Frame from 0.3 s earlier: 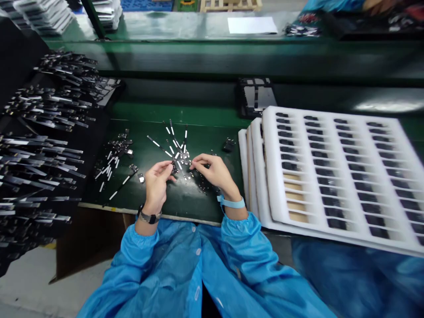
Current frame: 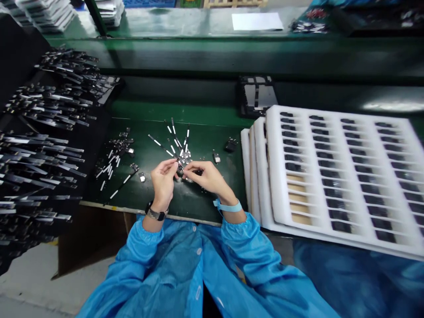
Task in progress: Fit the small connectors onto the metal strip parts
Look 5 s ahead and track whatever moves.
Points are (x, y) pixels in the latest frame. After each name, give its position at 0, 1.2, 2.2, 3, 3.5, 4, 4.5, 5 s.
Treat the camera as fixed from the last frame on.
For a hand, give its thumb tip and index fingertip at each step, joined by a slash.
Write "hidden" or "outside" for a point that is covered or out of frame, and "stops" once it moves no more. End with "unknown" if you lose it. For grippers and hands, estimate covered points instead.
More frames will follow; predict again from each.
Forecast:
thin flex strip with connector board: (183, 158) (185, 157) (195, 60) (221, 100) stops
left hand: (180, 162)/(177, 160) (185, 163)/(180, 162) (223, 70)/(226, 69) (245, 95)/(236, 107) outside/(252, 285) unknown
right hand: (184, 172)/(183, 175) (185, 171)/(186, 172) (209, 146)/(205, 148) (224, 147)/(225, 144) (222, 149)/(223, 146) (228, 151)/(230, 148) (222, 147)/(224, 146) (214, 148)/(215, 150)

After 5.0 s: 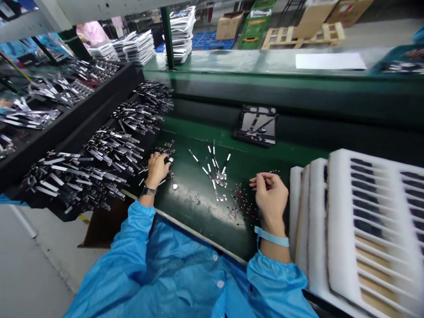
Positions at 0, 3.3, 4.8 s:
left hand: (167, 163)/(167, 157) (170, 186)/(170, 177) (162, 178)/(166, 180)
right hand: (256, 175)/(256, 177) (261, 183)/(258, 187) unknown

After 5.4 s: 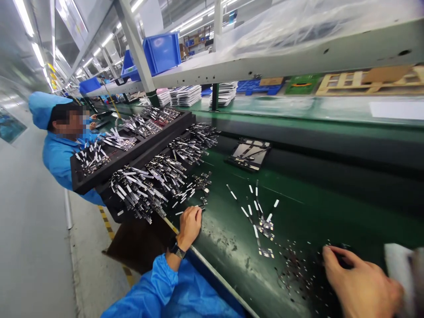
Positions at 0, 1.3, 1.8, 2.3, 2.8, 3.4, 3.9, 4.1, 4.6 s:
thin flex strip with connector board: hidden (229, 211) (362, 155) hidden hidden outside outside stops
left hand: (199, 210)/(203, 213) (213, 198)/(213, 204) (296, 140)/(288, 145) outside outside outside (407, 173)/(406, 175) (422, 175)/outside (276, 215)/(277, 216)
right hand: (328, 248)/(320, 254) (331, 249)/(327, 246) (339, 246)/(328, 241) outside unknown

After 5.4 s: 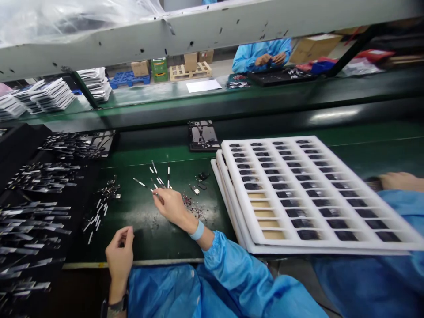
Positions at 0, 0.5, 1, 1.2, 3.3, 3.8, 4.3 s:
black tray of flex strips: (9, 146) (9, 146) (9, 146) (9, 146) outside outside outside
left hand: (133, 228)/(131, 229) (137, 227)/(134, 229) (111, 266)/(109, 263) outside unknown
right hand: (155, 197)/(152, 195) (158, 200)/(153, 200) (153, 201)/(155, 204) (151, 204)/(155, 207) unknown

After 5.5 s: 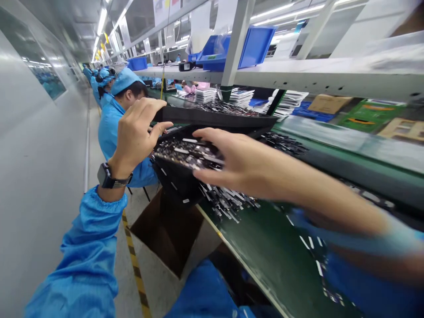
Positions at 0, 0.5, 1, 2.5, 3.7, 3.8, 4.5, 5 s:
black tray of flex strips: (212, 115) (232, 116) (261, 119) stops
panel of joined circuit boards with flex strips: (192, 155) (396, 210) (284, 237) (272, 217) (291, 262) (289, 262) (296, 262) (297, 265)
right hand: (202, 166)/(201, 139) outside (281, 254)/(289, 234) (326, 238)/(319, 242) (317, 264)/(319, 273) (315, 263)/(317, 272) (333, 267)/(333, 278) (332, 268)/(332, 279)

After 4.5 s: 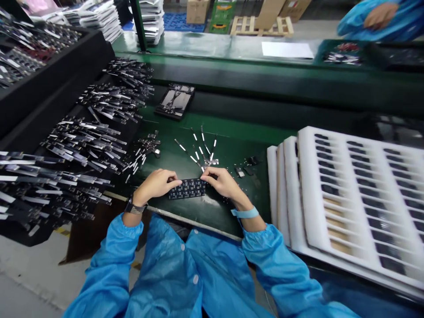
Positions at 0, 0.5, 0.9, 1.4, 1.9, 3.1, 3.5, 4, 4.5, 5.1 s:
panel of joined circuit boards with flex strips: (185, 188) (185, 191) (184, 190) (186, 190) (187, 192) (194, 181) (197, 172) (184, 185) stops
left hand: (181, 182)/(178, 185) (175, 185)/(173, 187) (190, 177)/(189, 181) (190, 177)/(188, 181) (191, 179)/(189, 182) (190, 175)/(187, 173) (196, 192)/(192, 174) (174, 183)/(173, 181) (177, 175)/(177, 180) (168, 162)/(165, 159)
right hand: (200, 176)/(204, 181) (200, 177)/(204, 182) (196, 176)/(199, 182) (196, 176)/(199, 182) (198, 179)/(201, 184) (207, 171)/(213, 179) (204, 191)/(202, 199) (193, 176)/(193, 181) (193, 178)/(194, 183) (192, 180)/(201, 187)

